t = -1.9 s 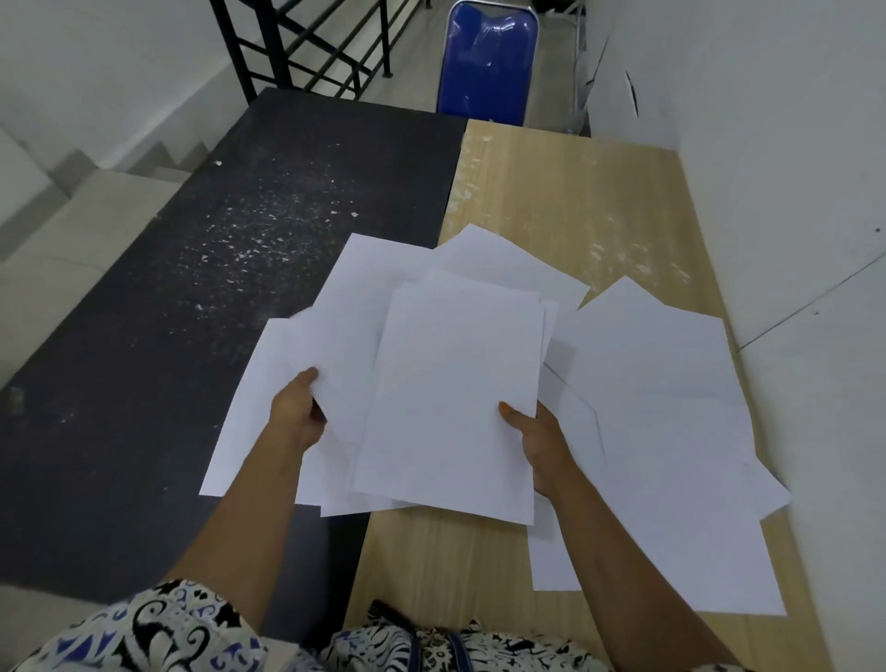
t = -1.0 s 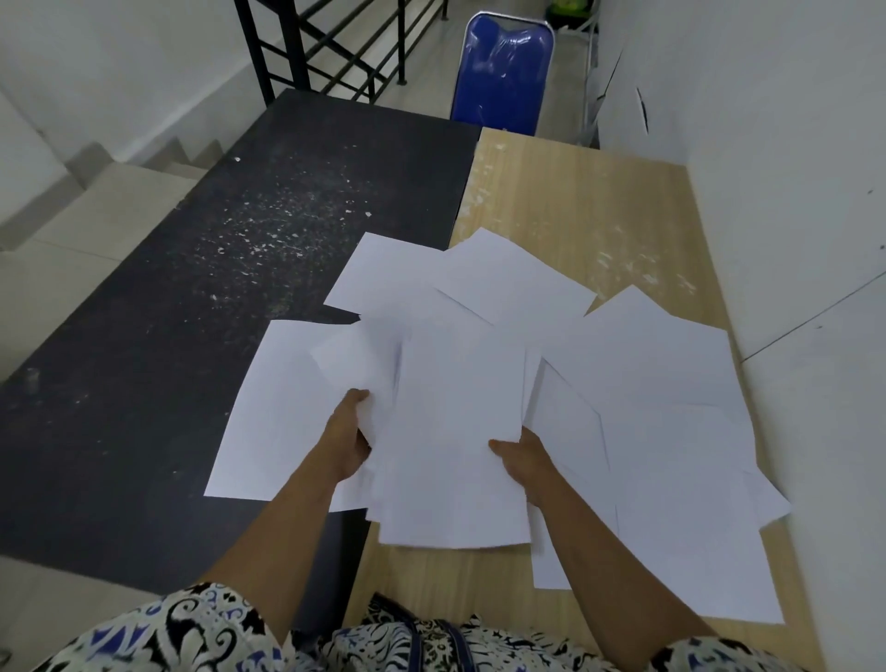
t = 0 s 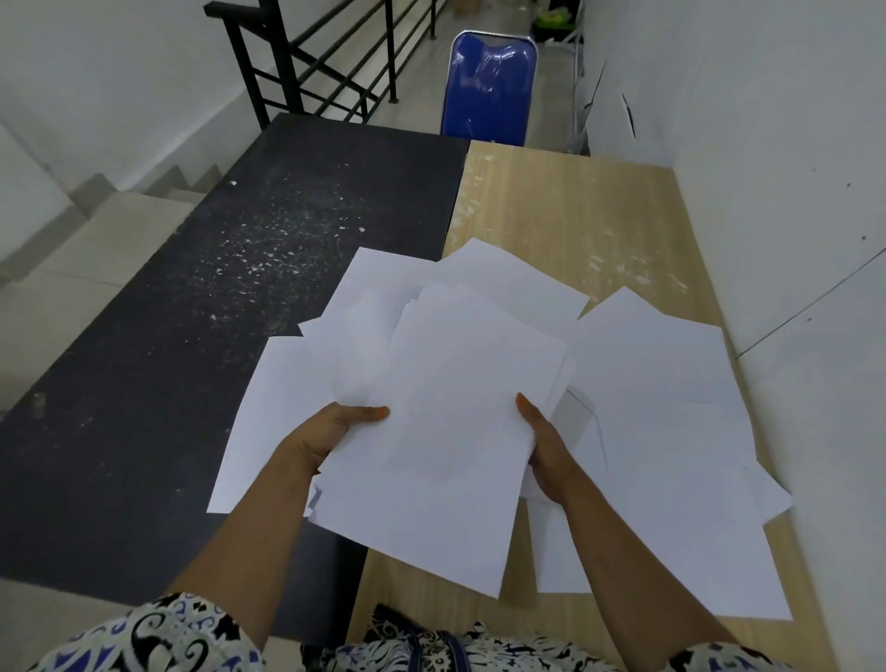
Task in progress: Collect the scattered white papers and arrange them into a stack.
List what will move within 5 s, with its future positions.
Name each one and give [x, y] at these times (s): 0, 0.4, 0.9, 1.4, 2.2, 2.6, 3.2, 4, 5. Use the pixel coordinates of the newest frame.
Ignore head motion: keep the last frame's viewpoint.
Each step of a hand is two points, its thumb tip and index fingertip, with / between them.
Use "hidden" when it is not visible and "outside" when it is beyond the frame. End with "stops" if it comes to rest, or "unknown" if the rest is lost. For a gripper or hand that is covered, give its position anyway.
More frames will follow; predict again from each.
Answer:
stack of white papers: [440, 436] [426, 468] [431, 468] [437, 471] [478, 417] [492, 365] [497, 351] [500, 391] [500, 385]
left hand: [386, 416]/[395, 414] [387, 445]/[382, 440] [398, 443]/[391, 433] [392, 447]/[386, 431] [434, 411]/[430, 388] [440, 379]/[431, 349] [447, 375]/[438, 332] [457, 373]/[445, 337] [448, 368]/[440, 339]
right hand: [508, 398]/[495, 401] [493, 450]/[507, 432] [495, 454]/[496, 444] [496, 466]/[511, 451] [545, 444]/[538, 419] [558, 413]/[555, 390] [560, 396]/[571, 381] [550, 386]/[578, 357] [534, 394]/[561, 365]

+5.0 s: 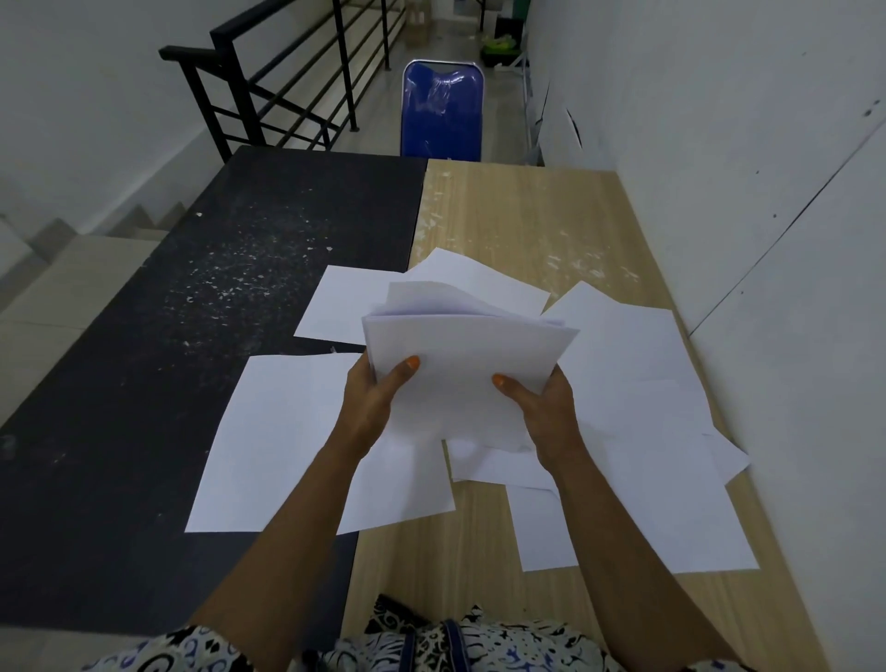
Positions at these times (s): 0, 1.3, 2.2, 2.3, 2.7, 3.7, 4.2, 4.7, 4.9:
stack of white papers: [464, 371] [456, 378] [466, 357] [466, 355] [468, 360] [475, 357] [468, 365] [469, 382] [458, 388]
left hand: [413, 359]/[405, 335] [367, 302]/[377, 301] [427, 357]/[402, 348] [424, 350]/[401, 345] [407, 280]/[404, 296] [411, 296]/[404, 303] [410, 280]/[399, 291] [419, 373]/[414, 373] [410, 387]/[409, 385]
right hand: [496, 377]/[518, 349] [490, 378]/[496, 365] [494, 366]/[523, 351] [499, 363]/[531, 347] [499, 372]/[528, 356] [497, 365]/[524, 346] [499, 366]/[506, 359] [505, 385]/[508, 371] [498, 402]/[503, 384]

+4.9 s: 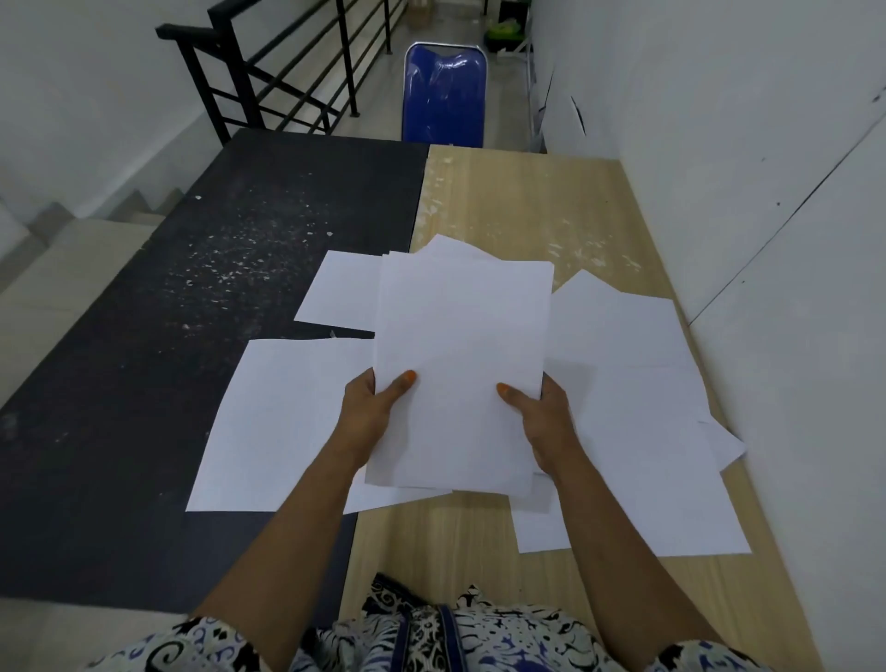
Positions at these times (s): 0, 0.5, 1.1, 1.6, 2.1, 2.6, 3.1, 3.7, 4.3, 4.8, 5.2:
stack of white papers: [458, 371] [452, 374] [441, 423] [391, 423] [312, 422] [287, 426] [287, 414] [388, 428] [379, 428] [387, 426] [395, 417]
white paper sheet: [274, 423] [274, 423] [274, 423] [274, 423] [249, 410] hidden hidden hidden hidden hidden hidden
white paper sheet: [381, 495] [381, 495] [381, 495] [381, 495] [381, 495] [381, 495] [381, 495] [381, 495] [275, 365] [287, 343] hidden
left hand: [411, 370]/[409, 368] [402, 376]/[396, 366] [392, 413]/[392, 410] [285, 426]/[245, 424] [238, 431]/[220, 438] [241, 429]/[235, 440] [235, 413]/[244, 398] [342, 426]/[346, 415] [339, 431]/[319, 429] [344, 411]/[321, 406] [349, 407]/[348, 385]
right hand: [498, 386]/[503, 368] [487, 384]/[499, 359] [483, 421]/[486, 396] [427, 427]/[438, 406] [339, 419]/[354, 403] [320, 420]/[330, 408] [322, 402]/[330, 392] [421, 433]/[439, 415] [408, 429]/[423, 406] [424, 438]/[425, 413] [442, 402]/[448, 396]

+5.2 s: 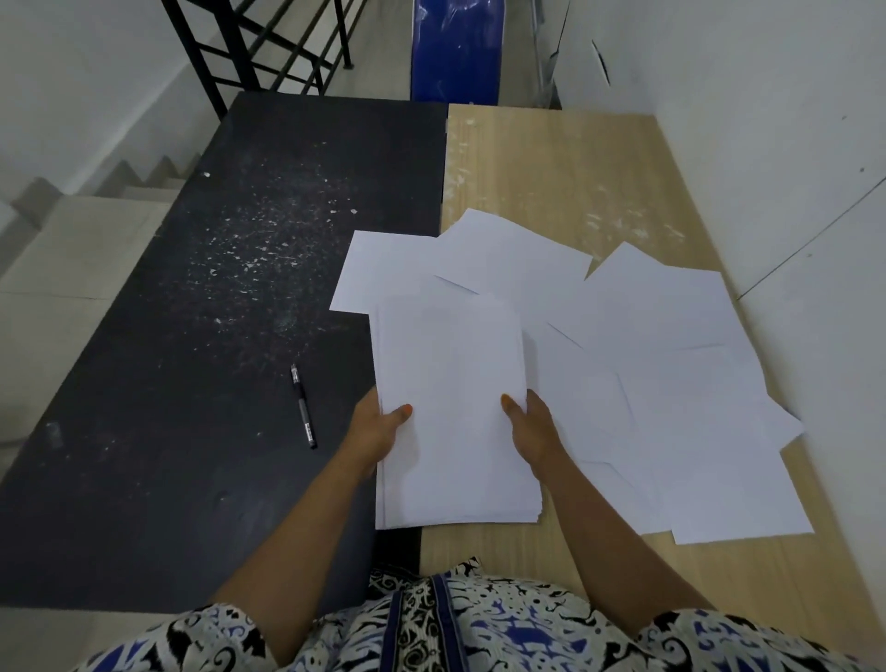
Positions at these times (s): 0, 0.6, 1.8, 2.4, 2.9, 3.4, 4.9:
stack of white papers: [454, 413] [499, 301] [506, 328] [516, 339] [519, 347] [512, 339] [527, 341]
left hand: [410, 406]/[404, 382] [438, 312]/[437, 294] [461, 330]/[450, 303] [460, 274]/[466, 277] [452, 265]/[449, 293] [470, 332]/[454, 302] [481, 300]/[474, 253]
right hand: [503, 397]/[504, 387] [546, 340]/[557, 320] [549, 339]/[572, 315] [554, 336]/[577, 312] [625, 301]/[594, 304] [551, 336]/[574, 312] [556, 355]/[559, 344]

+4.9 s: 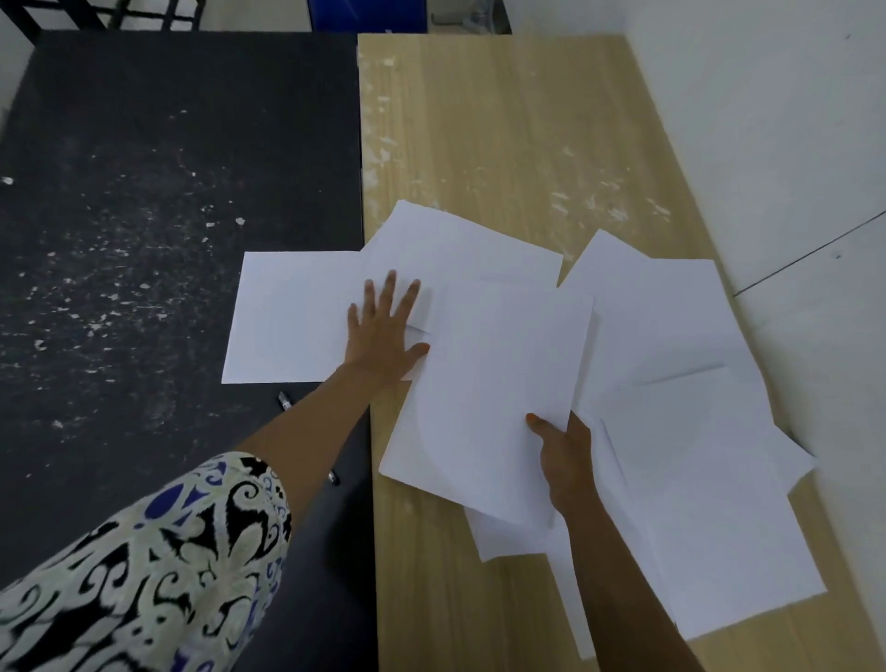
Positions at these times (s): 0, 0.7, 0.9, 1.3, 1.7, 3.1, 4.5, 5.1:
stack of white papers: [491, 399] [496, 432] [491, 434] [483, 466] [473, 465] [471, 409] [443, 473] [459, 475]
white paper sheet: [450, 263] [420, 278] [396, 278] [440, 360] [485, 461] hidden hidden hidden
small yellow and black patterned notebook: hidden hidden [422, 314] [422, 314] [422, 314] [404, 259] [197, 510] [253, 497]
left hand: [427, 341]/[410, 280] [370, 327]/[371, 307] [360, 339]/[359, 320] [425, 429]/[415, 436] [515, 539]/[502, 489] [427, 306]/[366, 269] [275, 506]/[178, 518] [309, 495]/[224, 499]
right hand: [530, 418]/[532, 399] [537, 446]/[544, 422] [527, 451]/[534, 428] [511, 465]/[518, 445] [509, 459]/[512, 454] [514, 412]/[521, 387] [479, 482]/[490, 454] [500, 479]/[508, 451]

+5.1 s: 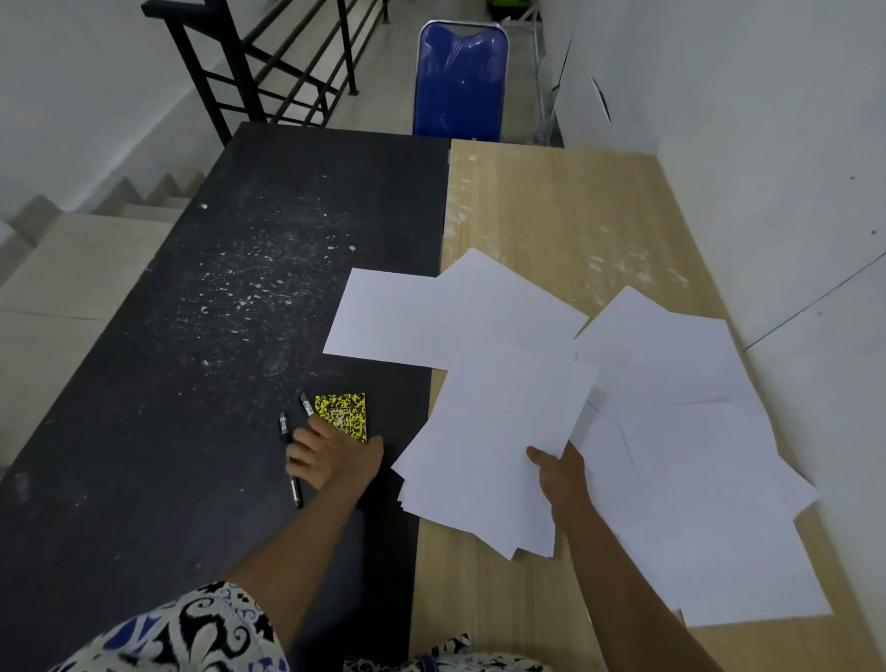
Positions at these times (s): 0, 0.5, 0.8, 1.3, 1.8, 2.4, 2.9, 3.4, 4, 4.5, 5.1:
stack of white papers: [496, 446] [508, 445] [506, 446] [509, 443] [496, 449] [495, 465] [488, 442] [413, 400] [415, 400] [416, 400] [422, 406]
white paper sheet: [397, 319] [397, 319] [397, 319] [407, 326] [380, 319] [500, 456] hidden hidden hidden hidden hidden
left hand: [377, 440]/[315, 429] [428, 372]/[400, 334] [426, 363]/[384, 327] [391, 365]/[385, 358] [400, 340]/[394, 324] [536, 510]/[529, 481] [457, 425]/[454, 422] [379, 399]/[369, 396] [377, 398]/[363, 393] [378, 397]/[363, 392] [388, 405]/[374, 394]
right hand: [530, 450]/[538, 434] [541, 443]/[546, 430] [542, 444]/[546, 436] [544, 447]/[549, 433] [533, 452]/[547, 434] [534, 465]/[543, 451] [532, 435]/[535, 419] [507, 406]/[513, 399] [521, 359]/[562, 347] [498, 357]/[531, 334] [557, 384]/[591, 372]

